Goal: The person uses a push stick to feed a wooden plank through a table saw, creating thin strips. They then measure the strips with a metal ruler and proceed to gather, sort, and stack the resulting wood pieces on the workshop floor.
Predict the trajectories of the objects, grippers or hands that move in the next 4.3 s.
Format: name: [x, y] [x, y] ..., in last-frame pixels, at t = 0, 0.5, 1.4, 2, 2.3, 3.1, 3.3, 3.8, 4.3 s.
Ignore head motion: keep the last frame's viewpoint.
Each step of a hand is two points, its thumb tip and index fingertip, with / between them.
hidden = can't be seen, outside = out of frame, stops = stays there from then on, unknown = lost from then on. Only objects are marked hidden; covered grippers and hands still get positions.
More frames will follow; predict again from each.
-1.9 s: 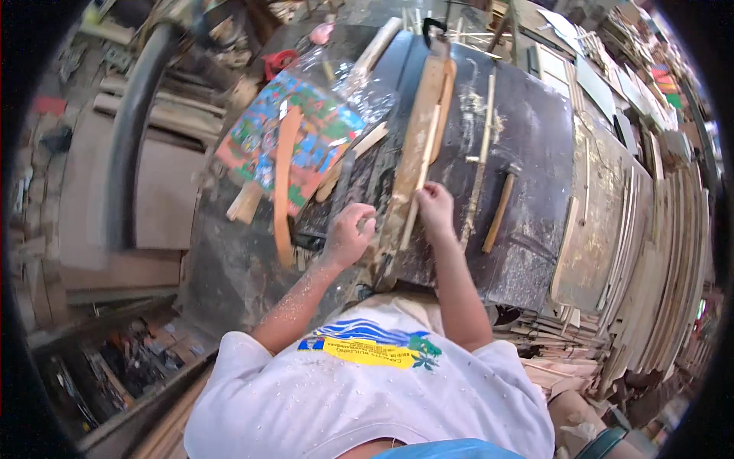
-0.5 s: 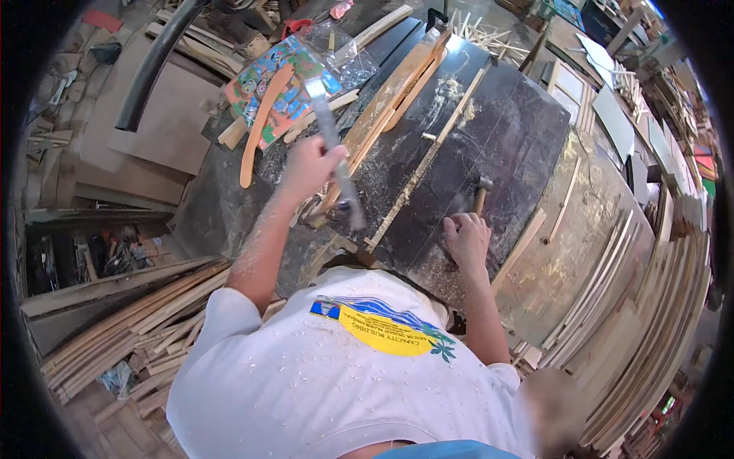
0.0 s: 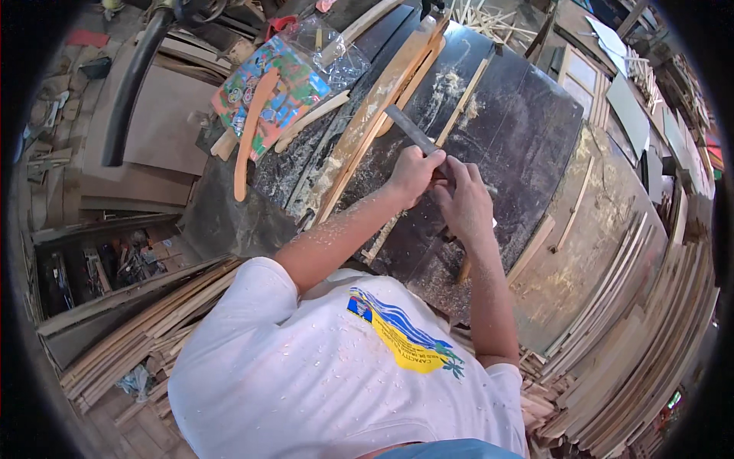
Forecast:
metal combination square ruler: [427, 145] [441, 114] [431, 118] [430, 117] [431, 118] [430, 118] [429, 119] [440, 115] [445, 100]
left hand: [441, 151]/[442, 161] [402, 104]/[403, 114] [422, 114]/[432, 128] [422, 115]/[433, 129] [423, 116]/[434, 129] [422, 116]/[432, 129] [421, 117]/[432, 130] [414, 122]/[416, 115] [404, 117]/[412, 85]
right hand: [442, 188]/[454, 160] [466, 142]/[467, 125] [461, 142]/[459, 127] [463, 141]/[458, 124] [464, 143]/[460, 125] [463, 142]/[459, 125] [464, 142]/[459, 125] [469, 136]/[467, 120] [474, 121]/[470, 107]

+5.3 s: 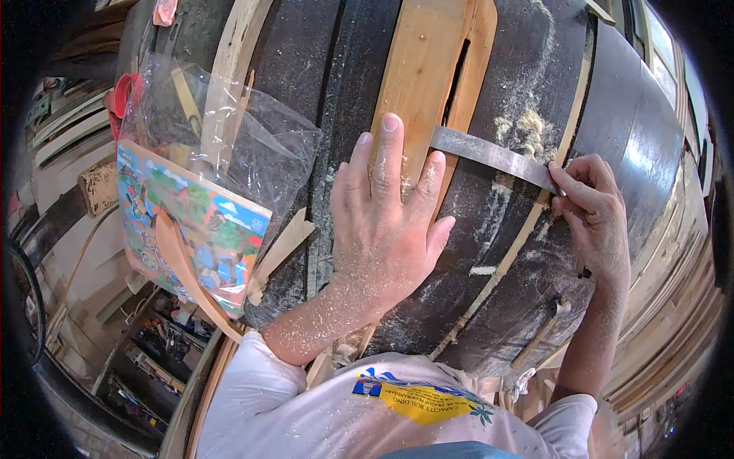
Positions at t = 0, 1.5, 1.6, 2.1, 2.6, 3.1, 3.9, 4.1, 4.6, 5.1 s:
metal combination square ruler: [507, 161] [517, 161] [551, 176] [576, 206] [576, 206] [576, 206] [505, 158] stops
left hand: [433, 227]/[437, 157] [441, 237]/[438, 165] [444, 225]/[430, 139] outside outside outside [429, 216]/[436, 155] [428, 219]/[438, 157] unknown
right hand: [560, 204]/[552, 165] [572, 207]/[566, 173] [583, 212]/[587, 178] unknown

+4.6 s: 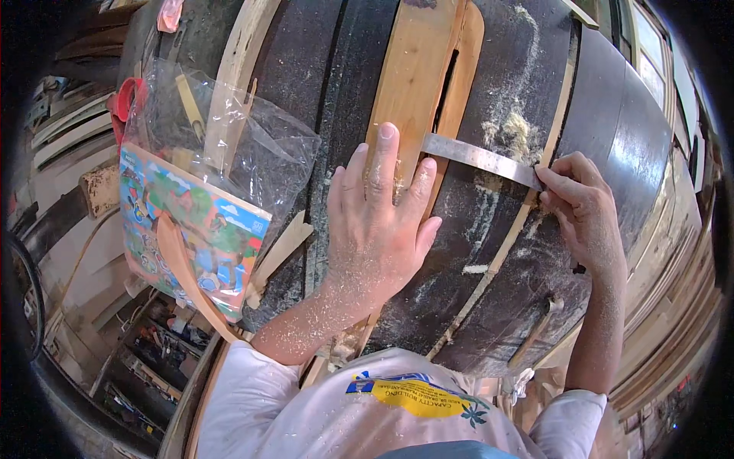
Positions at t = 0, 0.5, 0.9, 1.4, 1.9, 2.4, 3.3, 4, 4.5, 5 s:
metal combination square ruler: [493, 163] [493, 162] [495, 160] [549, 175] [549, 175] [549, 175] [549, 175] [549, 175] [549, 175] [527, 165]
thin wooden push stick: [370, 324] [370, 324] [370, 324] [370, 324] [370, 324] [370, 324] [370, 324] [370, 324] [300, 409] [212, 370]
right hand: [547, 196]/[539, 170] [549, 196]/[541, 169] [548, 191]/[545, 166] [444, 374]/[443, 362] [368, 330]/[366, 319] [340, 298]/[345, 283] [364, 289]/[361, 274] [462, 356]/[473, 344] [565, 268]/[571, 264] [560, 198]/[569, 182]

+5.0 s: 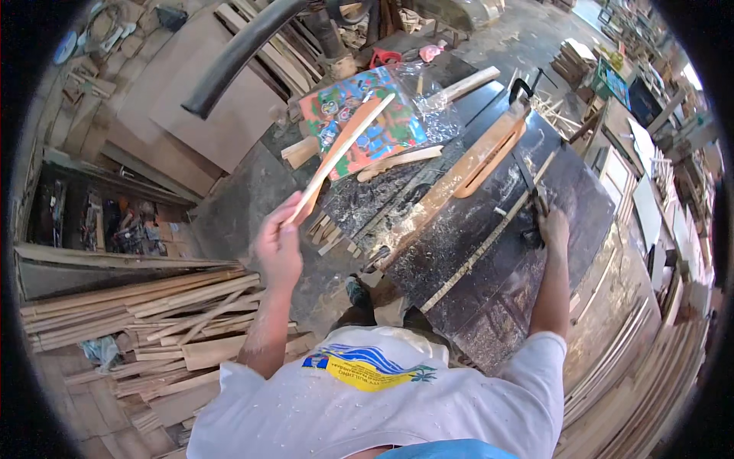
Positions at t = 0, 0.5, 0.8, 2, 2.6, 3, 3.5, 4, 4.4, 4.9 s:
metal combination square ruler: [529, 184] [453, 206] [409, 158] hidden hidden hidden hidden hidden hidden hidden
thin wooden push stick: [337, 154] [384, 157] hidden hidden hidden hidden hidden hidden hidden hidden
left hand: [290, 222]/[294, 207] [345, 215]/[346, 209] [297, 264]/[300, 262] [215, 210]/[218, 210] [211, 160]/[211, 164] [255, 87]/[253, 91] [334, 29]/[335, 32] [350, 24]/[346, 27] outside [466, 10]/[462, 10]
right hand: [543, 214]/[548, 213] [448, 232]/[458, 237] [402, 176]/[409, 187] [259, 177]/[266, 179] [282, 192]/[284, 200] [287, 139]/[291, 146] [339, 109]/[339, 114] [368, 61]/[364, 63] [392, 45]/[389, 46] [484, 38]/[481, 40]

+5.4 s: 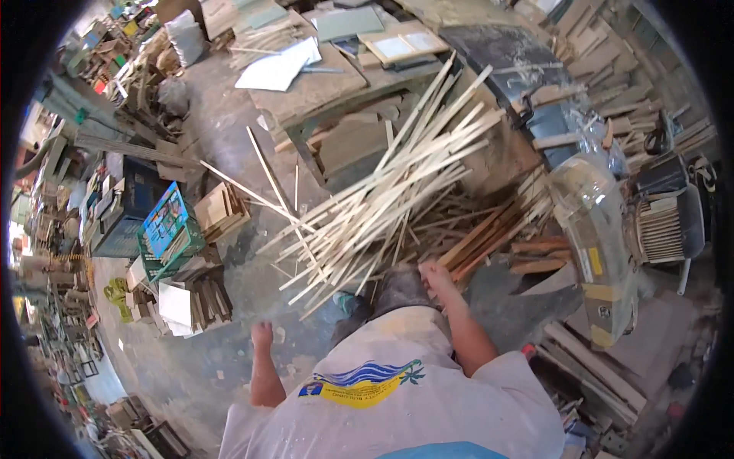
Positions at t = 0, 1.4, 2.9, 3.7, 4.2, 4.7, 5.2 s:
bundle of long wood strips: [401, 166] [409, 161] [366, 150] [405, 119] [439, 31] hidden hidden
bundle of pale wood strips: hidden hidden hidden [415, 123] [415, 123] [415, 123] [403, 148]
left hand: [272, 326]/[269, 326] [391, 162]/[384, 160] [333, 250]/[333, 208] [352, 267]/[336, 242] [396, 57]/[393, 48] [411, 130]/[406, 131] [404, 164]/[392, 153]
right hand: [420, 266]/[419, 269] [402, 159]/[406, 159] outside [411, 91]/[407, 95] [445, 114]/[438, 119] [423, 215]/[420, 220] [410, 143]/[413, 144]

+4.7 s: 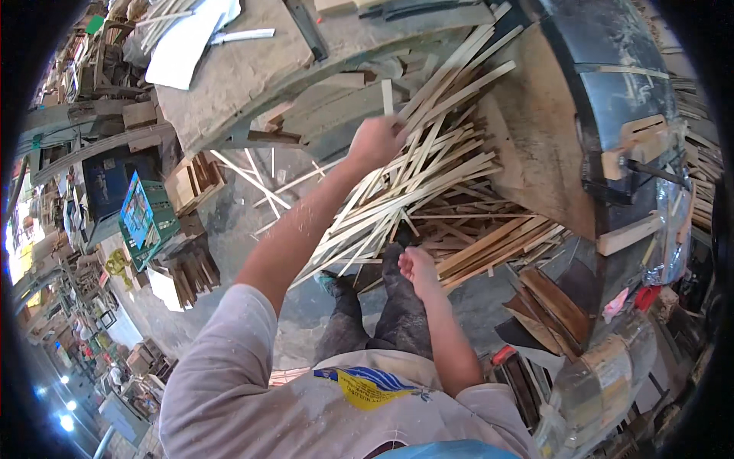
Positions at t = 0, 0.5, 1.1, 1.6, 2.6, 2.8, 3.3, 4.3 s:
bundle of pale wood strips: [413, 120] [404, 127] [403, 172] [417, 205] [383, 83] outside hidden hidden
single long wood strip: [250, 179] [250, 179] [250, 179] [250, 179] [250, 179] [250, 179] [250, 179] [229, 168]
single long wood strip: [263, 184] [263, 184] [263, 184] [263, 184] [263, 184] [263, 184] [263, 184] [248, 195]
left hand: [408, 130]/[401, 125] [402, 150]/[389, 127] [384, 185]/[380, 187] [366, 252]/[358, 216] [291, 224]/[251, 190] [310, 259]/[286, 240] [308, 278]/[306, 279] [292, 252]/[290, 247]
right hand: [409, 247]/[406, 251] [417, 117]/[422, 116] [415, 171]/[409, 165] [370, 215]/[380, 190] outside outside [332, 237]/[337, 234] [278, 215]/[284, 215]

